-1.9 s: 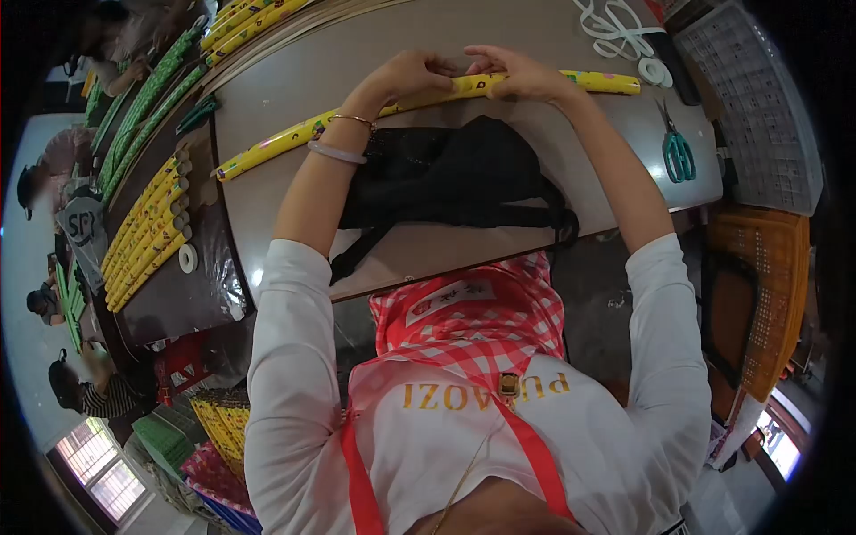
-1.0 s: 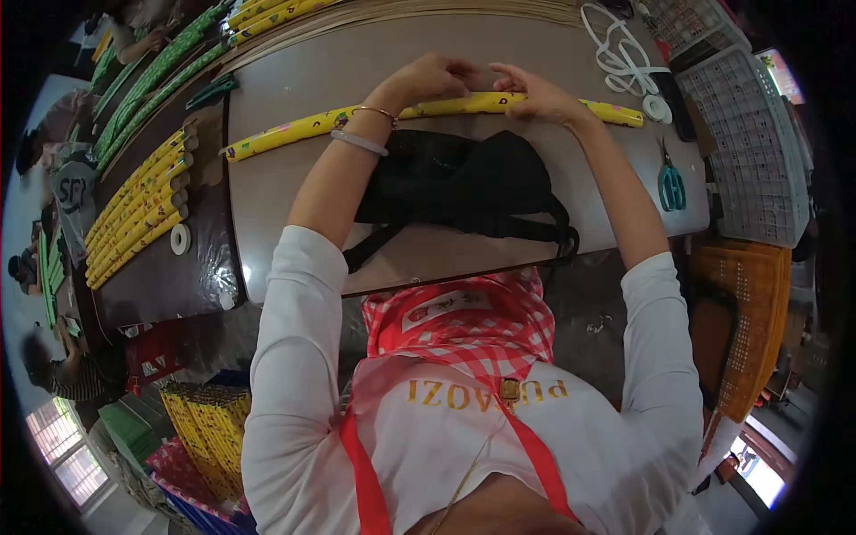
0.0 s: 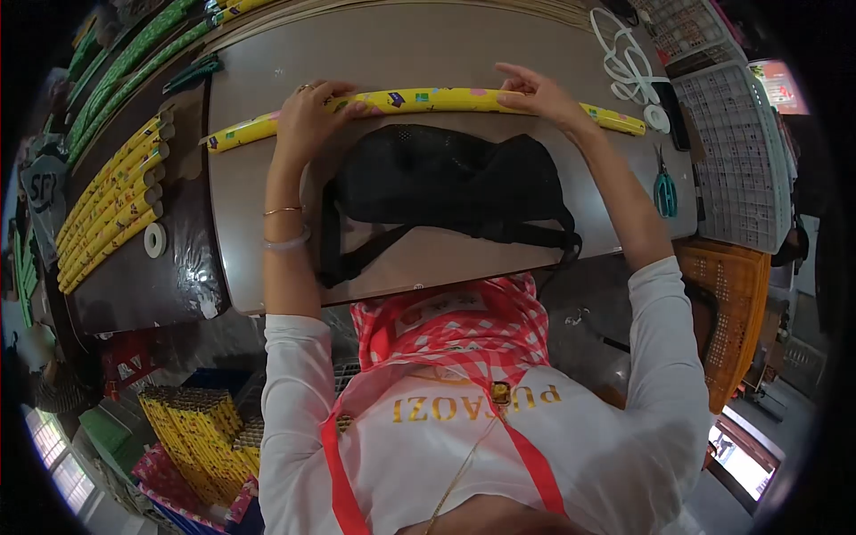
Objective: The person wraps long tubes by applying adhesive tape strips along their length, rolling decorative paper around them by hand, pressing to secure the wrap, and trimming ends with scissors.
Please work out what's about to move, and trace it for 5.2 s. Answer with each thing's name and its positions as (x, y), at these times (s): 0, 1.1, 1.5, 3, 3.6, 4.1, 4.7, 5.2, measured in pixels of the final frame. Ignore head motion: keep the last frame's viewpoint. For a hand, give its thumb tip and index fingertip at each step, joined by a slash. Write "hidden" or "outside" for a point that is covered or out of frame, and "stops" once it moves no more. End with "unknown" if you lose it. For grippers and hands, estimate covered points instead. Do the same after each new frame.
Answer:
yellow patterned paper-wrapped tube: (431, 99) (431, 100) (427, 101) (417, 101) stops
right hand: (502, 100)/(500, 67) (509, 114)/(499, 68) (510, 103)/(503, 67) (492, 113)/(479, 87) (442, 102)/(442, 90) (444, 104)/(442, 86) (464, 110)/(448, 85) (447, 113)/(443, 84)

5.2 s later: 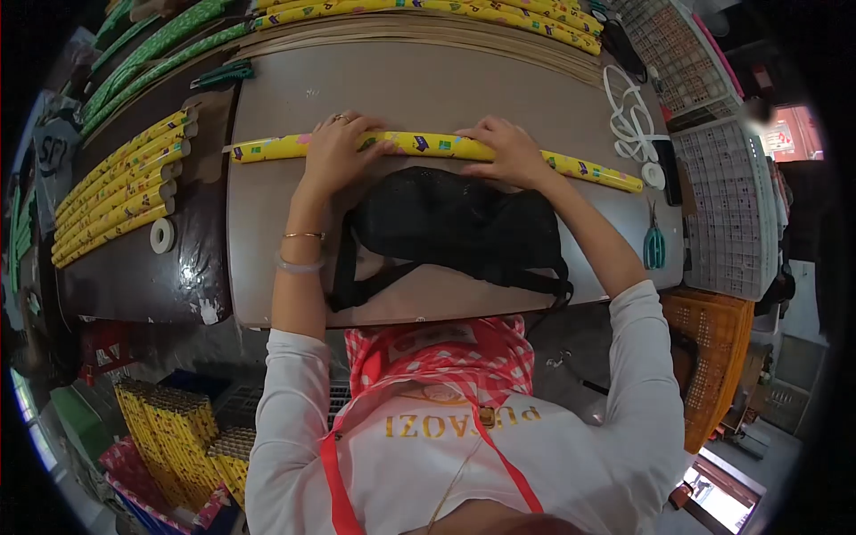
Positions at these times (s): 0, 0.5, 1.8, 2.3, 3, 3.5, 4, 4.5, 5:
yellow patterned paper-wrapped tube: (439, 144) (472, 147) (486, 149) (488, 149) (444, 146) (414, 144) (402, 146) (399, 142) (397, 138)
teal-handled scissors: (654, 239) (654, 239) (654, 239) (654, 239) (652, 233) (610, 147) (238, 92) (197, 136) (203, 137)
right hand: (465, 160)/(464, 131) (541, 164)/(535, 147) (627, 185)/(665, 178) (627, 181)/(659, 186) (652, 240)/(660, 233) (641, 161)/(594, 117) (251, 75)/(228, 90) (193, 113)/(205, 123) (208, 112)/(212, 122)

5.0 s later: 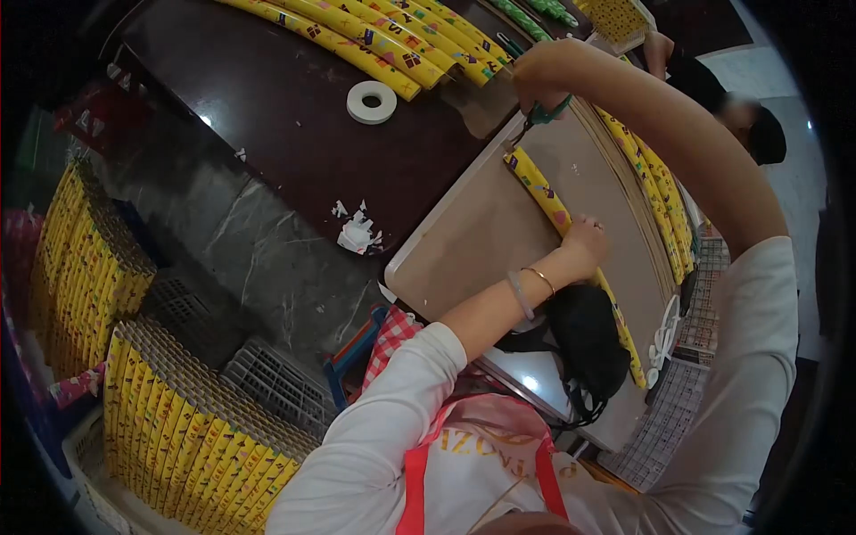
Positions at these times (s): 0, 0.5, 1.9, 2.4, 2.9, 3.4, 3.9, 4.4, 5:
yellow patterned paper-wrapped tube: (591, 261) (590, 260) (593, 263) (601, 277) (626, 266) (681, 242) (530, 260) (308, 278) (290, 287)
teal-handled scissors: (535, 118) (535, 119) (463, 134) (616, 236) (636, 423) (610, 437) (588, 432) (604, 412) (574, 404)
left hand: (585, 261)/(590, 248) (585, 262)/(589, 250) (587, 264)/(589, 250) (595, 247)/(613, 237) (609, 257)/(618, 242) (692, 257)/(673, 226) (556, 242)/(547, 214) (333, 245)/(318, 241) (326, 259)/(305, 258)
right hand: (564, 115)/(539, 114) (565, 115)/(543, 117) (477, 141)/(455, 119) (580, 235)/(586, 184) (606, 411)/(628, 399) (564, 430)/(585, 400) (546, 431)/(569, 404) (566, 406)/(564, 378) (534, 401)/(533, 374)

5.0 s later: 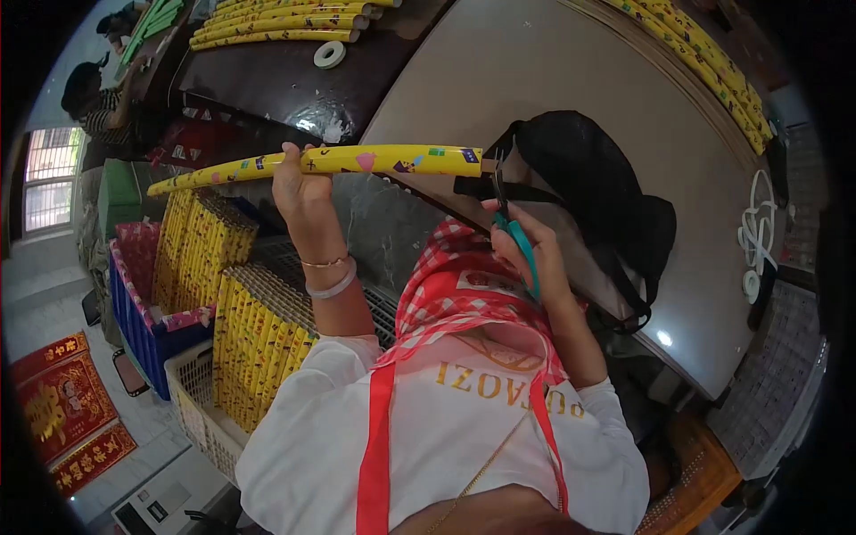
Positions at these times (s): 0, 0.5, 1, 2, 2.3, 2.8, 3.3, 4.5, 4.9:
yellow patterned paper-wrapped tube: (272, 165) (270, 170) (250, 192) (241, 194) (286, 114) (446, 15) (558, 30) (659, 143) (622, 119)
teal-handled scissors: (506, 218) (497, 218) (469, 212) (646, 212) (728, 331) (745, 325) (730, 345) stops
left hand: (284, 142)/(283, 149) (280, 149)/(283, 154) (258, 179)/(263, 174) (238, 190)/(239, 177) (260, 101)/(275, 98) outside (595, 27)/(593, 33) (673, 162)/(673, 143) (639, 142)/(637, 120)
right hand: (490, 237)/(487, 207) (481, 234)/(481, 207) (454, 231)/(451, 207) (616, 218)/(652, 187) (723, 324)/(738, 329) (739, 323)/(751, 331) (725, 265)/(729, 252) (736, 290)/(757, 300) (737, 312)/(745, 293)

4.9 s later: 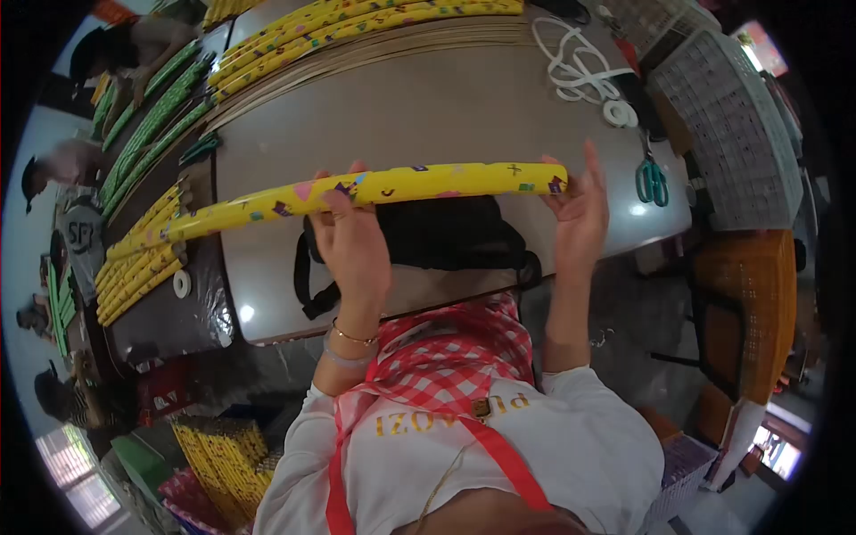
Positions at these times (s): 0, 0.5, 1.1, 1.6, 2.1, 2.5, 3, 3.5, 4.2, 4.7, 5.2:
yellow patterned paper-wrapped tube: (301, 198) (238, 222) (242, 233) (254, 256) (279, 275) (285, 293) (239, 278) (208, 315) (136, 291) (117, 258) (116, 255)
left hand: (325, 197)/(328, 168) (327, 201)/(330, 181) (285, 220)/(288, 202) (241, 249)/(235, 235) (196, 290)/(197, 276) (156, 337)/(165, 324) (172, 340)/(177, 280) (200, 298)/(208, 291) (155, 291)/(153, 292) (153, 269)/(143, 284) unknown
right hand: (588, 174)/(586, 145) (452, 214)/(446, 150) (485, 223)/(488, 169) (526, 228)/(536, 179) (562, 232)/(572, 190) (557, 225)/(563, 182) (521, 212)/(526, 169) (442, 290)/(410, 243) (273, 241)/(273, 227) (172, 205)/(164, 193) (164, 209)/(154, 194)

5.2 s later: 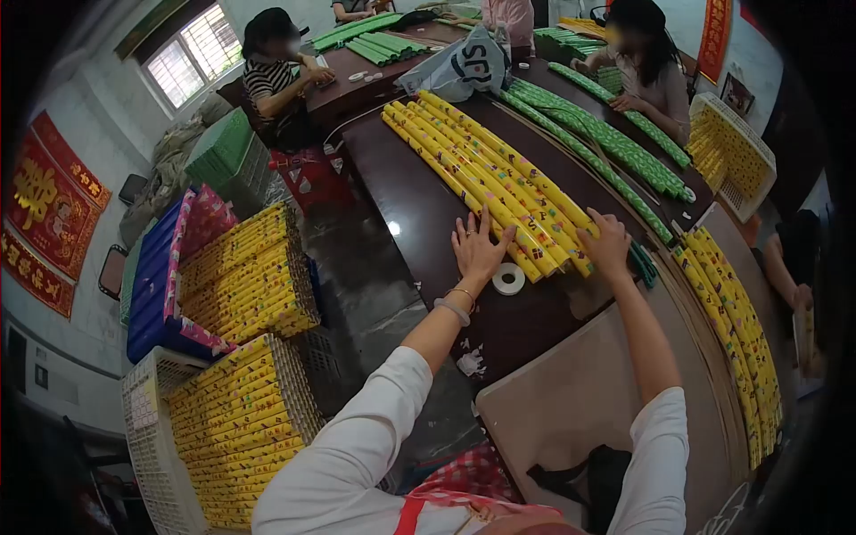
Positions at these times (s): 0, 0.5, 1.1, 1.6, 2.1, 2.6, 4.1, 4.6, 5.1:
yellow patterned paper-wrapped tube: (508, 155) (532, 173) (532, 173) hidden hidden hidden hidden hidden hidden
yellow patterned paper-wrapped tube: hidden hidden hidden hidden (240, 438) (290, 451) (673, 474) (670, 475) (661, 484)
right hand: (580, 232)/(592, 211) (625, 475)/(653, 439) (610, 522)/(635, 502) (615, 518)/(636, 503) (579, 515)/(580, 501) (552, 510)/(546, 501) (673, 505)/(688, 503) (664, 497)/(680, 487) (655, 515)/(671, 505)

